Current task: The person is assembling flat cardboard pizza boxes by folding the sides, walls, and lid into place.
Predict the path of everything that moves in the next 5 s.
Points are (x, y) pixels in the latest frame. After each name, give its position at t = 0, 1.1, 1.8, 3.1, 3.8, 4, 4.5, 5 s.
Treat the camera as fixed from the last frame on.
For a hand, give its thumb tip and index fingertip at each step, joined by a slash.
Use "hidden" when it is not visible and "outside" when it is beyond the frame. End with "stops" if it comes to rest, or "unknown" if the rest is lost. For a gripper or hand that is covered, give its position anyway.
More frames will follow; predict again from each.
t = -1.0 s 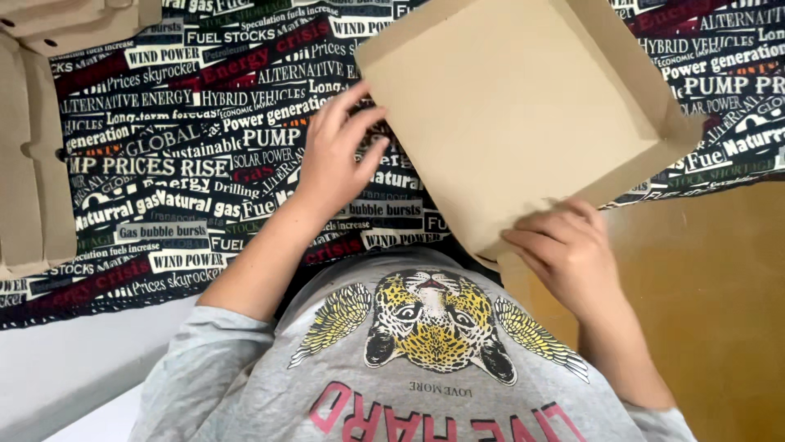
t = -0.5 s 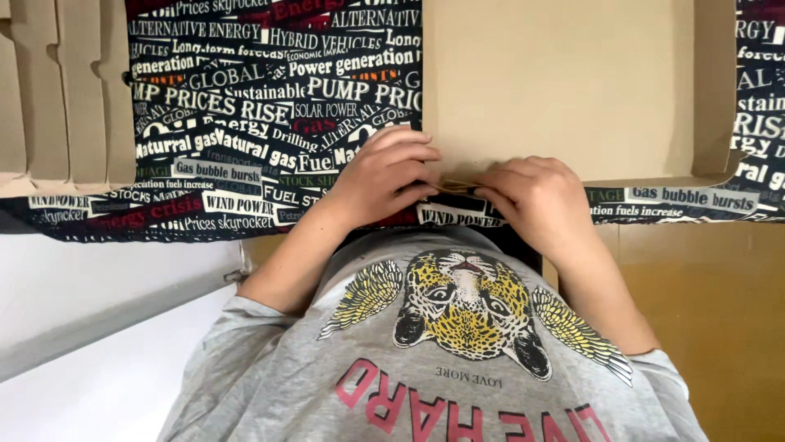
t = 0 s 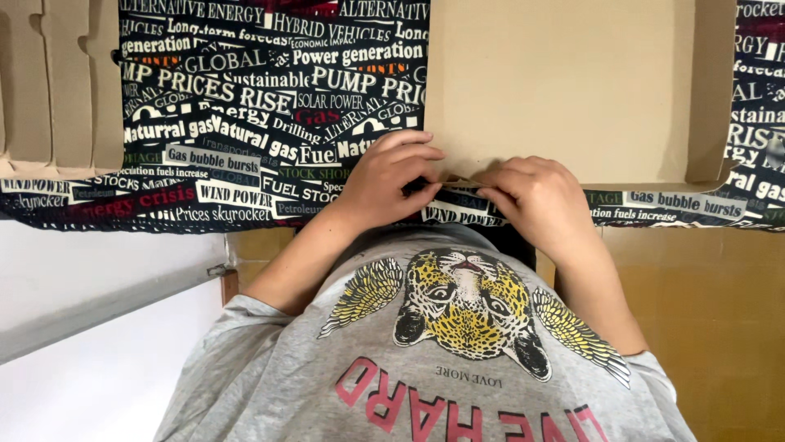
brown cardboard pizza box base: (577, 61) (563, 81) (594, 62) (500, 57) (464, 87) stops
left hand: (440, 185)/(433, 181) (459, 198)/(451, 191) (489, 196)/(480, 177) (396, 188)/(385, 180) outside outside outside outside
right hand: (476, 192)/(478, 186) (730, 155)/(704, 144) (519, 181)/(524, 175) (567, 177)/(587, 142) outside outside outside outside

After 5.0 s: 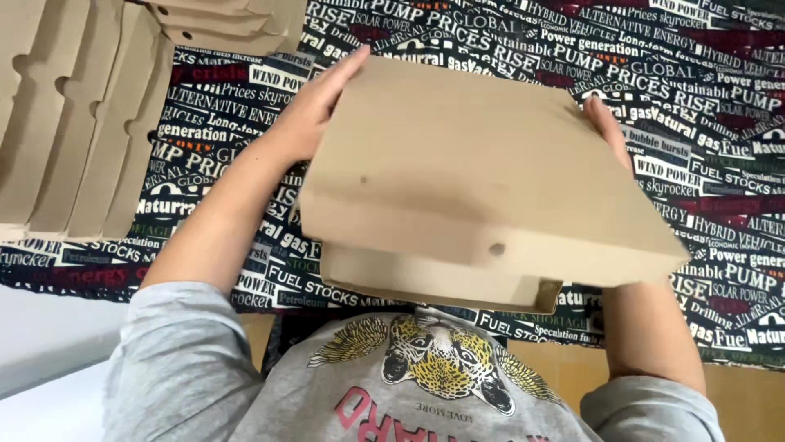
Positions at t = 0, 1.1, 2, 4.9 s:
brown cardboard pizza box lid: (472, 166) (442, 210) (450, 174) hidden
left hand: (366, 98)/(369, 50) (340, 305)/(316, 237) (352, 229)/(337, 178) unknown
right hand: (592, 132)/(604, 128) (516, 337)/(578, 281) (523, 279)/(547, 240) (443, 216)/(442, 188)

